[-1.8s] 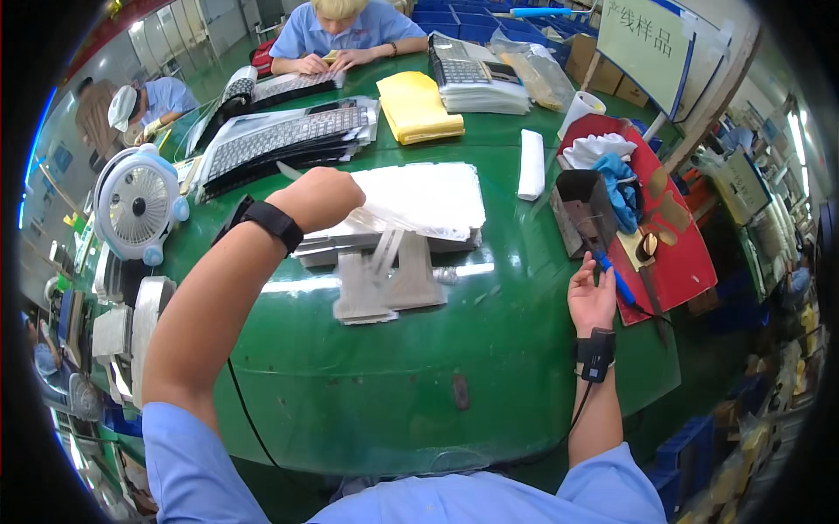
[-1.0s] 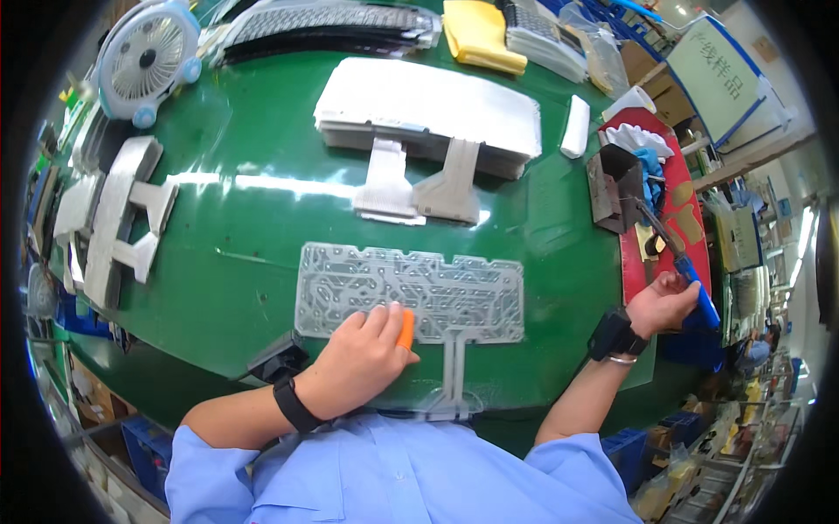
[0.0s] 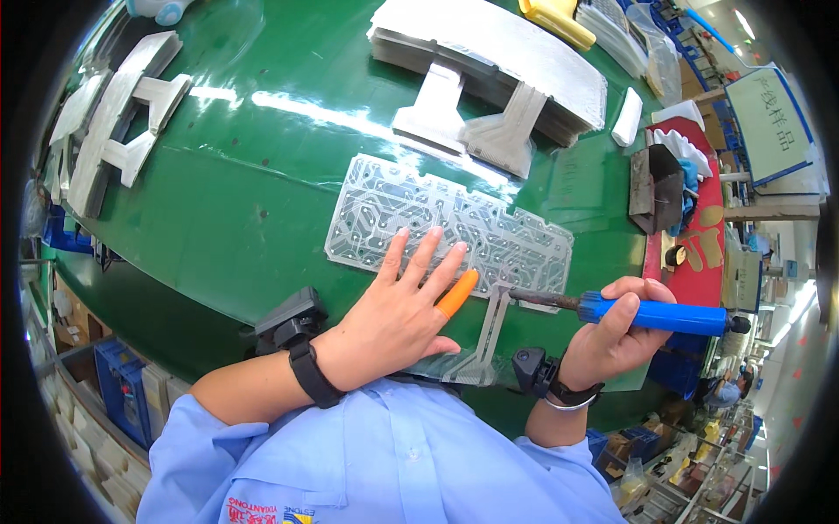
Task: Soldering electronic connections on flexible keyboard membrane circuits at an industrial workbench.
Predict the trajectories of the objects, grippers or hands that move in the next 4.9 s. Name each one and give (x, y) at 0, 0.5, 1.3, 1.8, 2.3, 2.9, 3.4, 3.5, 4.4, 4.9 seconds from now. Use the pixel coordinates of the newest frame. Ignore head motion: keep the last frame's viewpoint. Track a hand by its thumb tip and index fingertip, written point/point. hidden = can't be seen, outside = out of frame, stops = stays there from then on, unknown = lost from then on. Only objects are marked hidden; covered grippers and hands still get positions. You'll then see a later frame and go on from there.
blue-handled soldering iron: (629, 313) (621, 303) (665, 277) (658, 267) (651, 269) (681, 300) (654, 333) (637, 331) (640, 305) (658, 306)
translucent keyboard membrane circuit: (448, 236) (448, 233) (449, 237) (359, 213) (318, 202) stops
translucent keyboard membrane circuit: (492, 47) (492, 47) (492, 47) (492, 47) (492, 47) (480, 74) (447, 232) (449, 231) (448, 231) (444, 254)
left hand: (451, 350)/(457, 283) (450, 350)/(458, 282) (469, 342)/(489, 289) (357, 312)/(369, 255) (464, 61)/(479, 15) (457, 70)/(483, 61) (438, 339)/(461, 282) (441, 344)/(461, 285) (463, 341)/(483, 291) (438, 374)/(476, 323)
right hand: (630, 293)/(653, 281) (613, 283)/(639, 271) (697, 271)/(689, 278) (697, 271)/(681, 263) (688, 268)/(672, 267) (715, 307)/(697, 299) (702, 326)/(675, 321) (669, 322)/(650, 314) (683, 287)/(658, 297) (704, 294)/(680, 304)

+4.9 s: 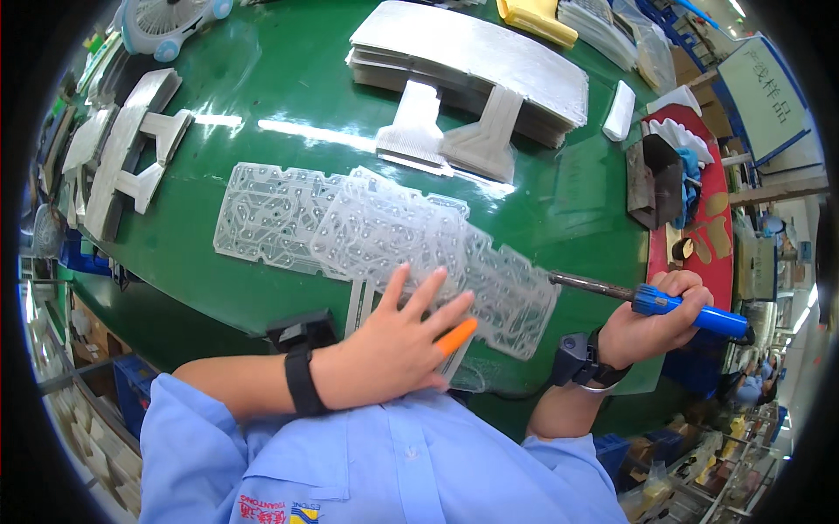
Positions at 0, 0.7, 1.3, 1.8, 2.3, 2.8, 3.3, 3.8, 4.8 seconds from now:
blue-handled soldering iron: (655, 303) (678, 298) (667, 299) (667, 293) (664, 293) (665, 293) (668, 293) (647, 334) (594, 312)
translucent keyboard membrane circuit: (439, 265) (417, 295) (356, 226) (329, 228) (323, 231) (298, 221) stops
translucent keyboard membrane circuit: (472, 52) (472, 52) (472, 52) (472, 52) (472, 52) (472, 52) (487, 60) (442, 258) (444, 252)
left hand: (435, 382)/(470, 330) (340, 345)/(357, 309) (311, 274)/(334, 252) (283, 284)/(310, 256) (326, 274)/(334, 216) (414, 95)/(440, 46) (435, 72)/(440, 63) (429, 338)/(439, 288) (447, 348)/(463, 292)
right hand: (705, 286)/(680, 298) (724, 297)/(700, 294) (711, 293)/(690, 296) (706, 287)/(691, 289) (703, 286)/(688, 287) (703, 285)/(686, 285) (706, 285)/(689, 286) (697, 318)/(673, 324) (604, 282)/(603, 289)

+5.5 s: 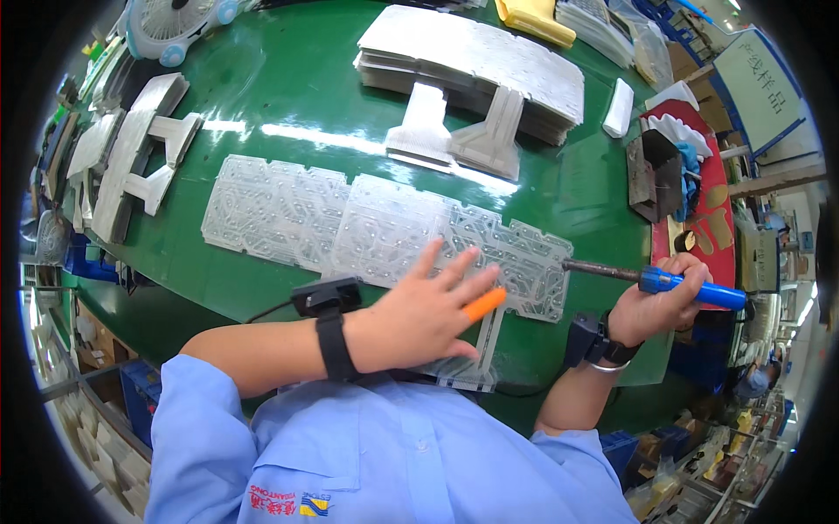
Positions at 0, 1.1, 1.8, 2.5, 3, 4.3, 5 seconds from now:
blue-handled soldering iron: (659, 282) (666, 270) (666, 277) (670, 279) (641, 300) (650, 293) (669, 267)
translucent keyboard membrane circuit: (456, 246) (326, 229) (352, 228) stops
translucent keyboard membrane circuit: (475, 55) (475, 55) (475, 55) (486, 77) (446, 246) (452, 245) (432, 330)
left hand: (468, 356)/(493, 292) (316, 304)/(329, 273) (437, 116)/(464, 78) (450, 74)/(465, 64) (444, 338)/(442, 285) (473, 343)/(495, 296) (386, 370)/(408, 346)
right hand: (704, 264)/(681, 276) (706, 260)/(689, 269) (706, 263)/(687, 273) (713, 268)/(693, 280) (693, 280)/(671, 294) (697, 272)/(674, 281) (706, 263)/(691, 263)

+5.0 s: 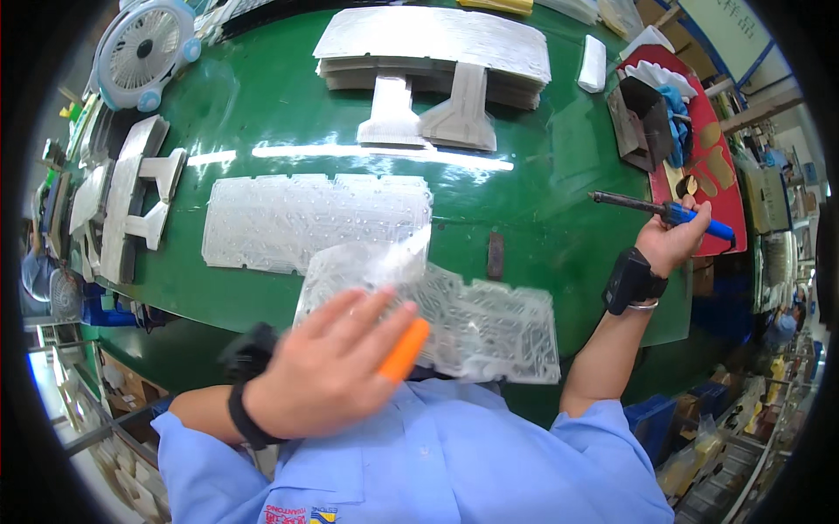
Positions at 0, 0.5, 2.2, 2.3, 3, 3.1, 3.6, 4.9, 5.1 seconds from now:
blue-handled soldering iron: (673, 215) (669, 220) (636, 230) (635, 232) (610, 254) (611, 252) (603, 247) (668, 223) (673, 228)
translucent keyboard membrane circuit: (430, 314) (318, 226) (289, 222) stops
translucent keyboard membrane circuit: (433, 39) (433, 39) (437, 217) (440, 218) (445, 215) (448, 215) hidden (446, 237) (455, 328)
left hand: (389, 362)/(407, 334) (275, 279)/(271, 241) (457, 314)/(465, 250) (458, 315)/(466, 250) (467, 325)/(472, 256) (469, 324)/(474, 255) unknown
right hand: (710, 204)/(695, 208) (707, 206)/(693, 214) (688, 198)/(668, 213) (684, 203)/(665, 217) (637, 222)/(627, 229) (638, 220)/(628, 227) (630, 211)/(623, 223) (712, 201)/(688, 214) (717, 210)/(695, 221)

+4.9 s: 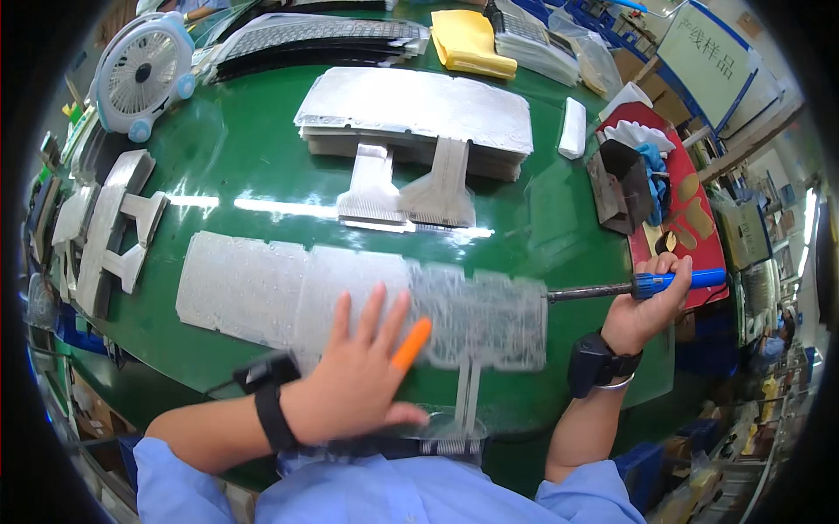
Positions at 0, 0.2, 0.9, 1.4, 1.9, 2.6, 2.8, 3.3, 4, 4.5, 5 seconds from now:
blue-handled soldering iron: (648, 286) (652, 289) (656, 288) (647, 282) (663, 311) (576, 324) (571, 324) (644, 302) (671, 295) (669, 299) (656, 287)
translucent keyboard membrane circuit: (422, 312) (431, 403) (267, 285) (267, 285) (267, 285) (267, 285) (267, 285) (267, 285) (267, 285) hidden hidden
translucent keyboard membrane circuit: (417, 105) (417, 105) (417, 105) (416, 145) (420, 298) (419, 295) (420, 296) (424, 299) (402, 400) (265, 286) (265, 286)
left hand: (426, 425)/(428, 339) (394, 456)/(415, 420) (264, 278)/(270, 242) (382, 143)/(380, 136) (418, 368)/(411, 335) (447, 397)/(452, 336) (447, 397)/(452, 336) (461, 396)/(471, 349) (378, 457)/(397, 439) (262, 334)/(267, 305) (384, 124)/(389, 108)
right hand: (691, 257)/(667, 274) (697, 265)/(675, 279) (699, 266)/(679, 284) (685, 260)/(669, 271) (716, 280)/(689, 298) (597, 282)/(592, 294) (590, 280)/(587, 292) (695, 261)/(667, 288) (717, 271)/(695, 283) (714, 271)/(693, 290) (701, 262)/(680, 278)

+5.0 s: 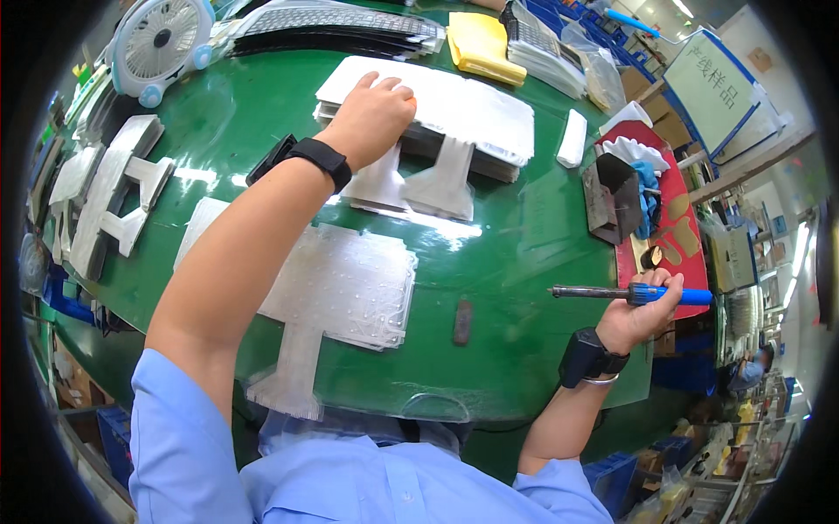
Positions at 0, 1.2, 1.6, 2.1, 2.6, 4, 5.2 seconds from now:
blue-handled soldering iron: (640, 293) (571, 329) (563, 323) (619, 314) (640, 303) (651, 307) (611, 330)
translucent keyboard membrane circuit: (433, 105) (410, 281) (411, 281) (413, 280) (411, 297) (324, 282) (324, 282)
translucent keyboard membrane circuit: hidden (423, 104) (423, 104) (423, 104) (423, 104) (423, 104) (406, 286)
left hand: (396, 113)/(402, 99) (432, 381)/(443, 320) (434, 382)/(443, 320) (446, 381)/(461, 327) (414, 391)/(421, 312) (341, 224)/(374, 186) (418, 373)/(424, 330)
right hand: (685, 274)/(663, 287) (605, 298)/(594, 308) (589, 289)/(581, 301) (668, 282)/(646, 303) (691, 279)/(664, 295) (695, 285)/(673, 300) (664, 297)/(639, 314)

